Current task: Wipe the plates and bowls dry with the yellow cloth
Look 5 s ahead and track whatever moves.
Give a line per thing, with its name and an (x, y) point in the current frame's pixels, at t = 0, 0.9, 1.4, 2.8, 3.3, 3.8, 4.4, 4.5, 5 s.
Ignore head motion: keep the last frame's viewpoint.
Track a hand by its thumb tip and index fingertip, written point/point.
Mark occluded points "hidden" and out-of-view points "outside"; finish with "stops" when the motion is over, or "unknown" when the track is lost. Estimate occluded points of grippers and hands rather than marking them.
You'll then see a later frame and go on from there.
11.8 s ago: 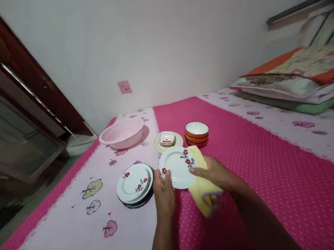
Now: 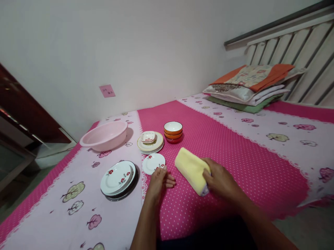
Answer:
yellow cloth: (193, 171) (194, 173) (185, 175) (148, 187) (140, 201) (142, 210) (142, 204) (141, 204) (141, 200)
left hand: (166, 164)/(168, 174) (190, 175)/(183, 167) (183, 173)/(182, 165) unknown
right hand: (204, 171)/(198, 163) (199, 167)/(196, 161) (187, 167)/(183, 169) (148, 178)/(135, 186) (143, 190)/(132, 187) (140, 208)/(137, 207) (141, 203)/(137, 203) (141, 203)/(136, 203) (142, 196)/(137, 198)

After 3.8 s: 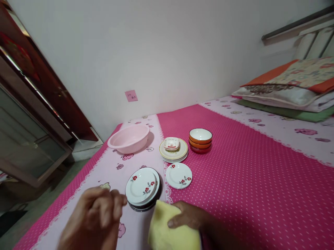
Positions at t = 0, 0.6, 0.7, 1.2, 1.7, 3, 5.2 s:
yellow cloth: (171, 231) (170, 222) (170, 222) (170, 218) (170, 219) (185, 222) hidden
small white plate with red flowers: (140, 186) (140, 185) (140, 185) (139, 185) (129, 175) (159, 171) hidden
right hand: (170, 229)/(164, 224) (171, 222)/(163, 218) (170, 222)/(163, 218) (172, 214)/(164, 213) (173, 216)/(166, 212) (178, 204)/(173, 208) unknown

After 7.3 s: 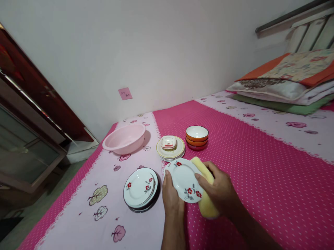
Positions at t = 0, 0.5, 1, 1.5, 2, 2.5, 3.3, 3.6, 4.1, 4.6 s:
yellow cloth: (207, 191) (188, 178) (187, 170) (192, 180) (198, 207) (189, 175) (215, 178) (201, 180) (202, 179) (216, 188)
small white plate with red flowers: (185, 180) (177, 173) (176, 177) (175, 181) (174, 180) (187, 192) (175, 183) (179, 183) (183, 183) (192, 182)
left hand: (170, 169)/(175, 164) (170, 167)/(183, 166) unknown
right hand: (195, 172)/(197, 170) (186, 191)/(177, 183) (190, 184)/(180, 172) (196, 182)/(188, 181) (192, 185)/(183, 182) (195, 191)/(180, 176) (213, 184)/(201, 183) (207, 180)/(195, 174) (205, 179)/(195, 175) (211, 168)/(206, 166)

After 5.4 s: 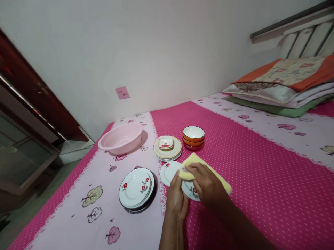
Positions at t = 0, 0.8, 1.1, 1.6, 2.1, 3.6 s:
yellow cloth: (201, 168) (230, 194) (233, 202) (223, 205) (222, 204) (216, 200)
small white plate with red flowers: (193, 185) (192, 176) (199, 178) (174, 172) stops
left hand: (182, 169)/(186, 168) (182, 177)/(177, 167) (193, 179)/(189, 172) (171, 171)/(167, 178) (170, 173)/(165, 181) (176, 185)/(175, 184)
right hand: (197, 178)/(184, 170) (216, 164)/(217, 172) (212, 170)/(217, 180) (201, 176)/(213, 181) (199, 177)/(213, 181) (203, 175)/(208, 182)

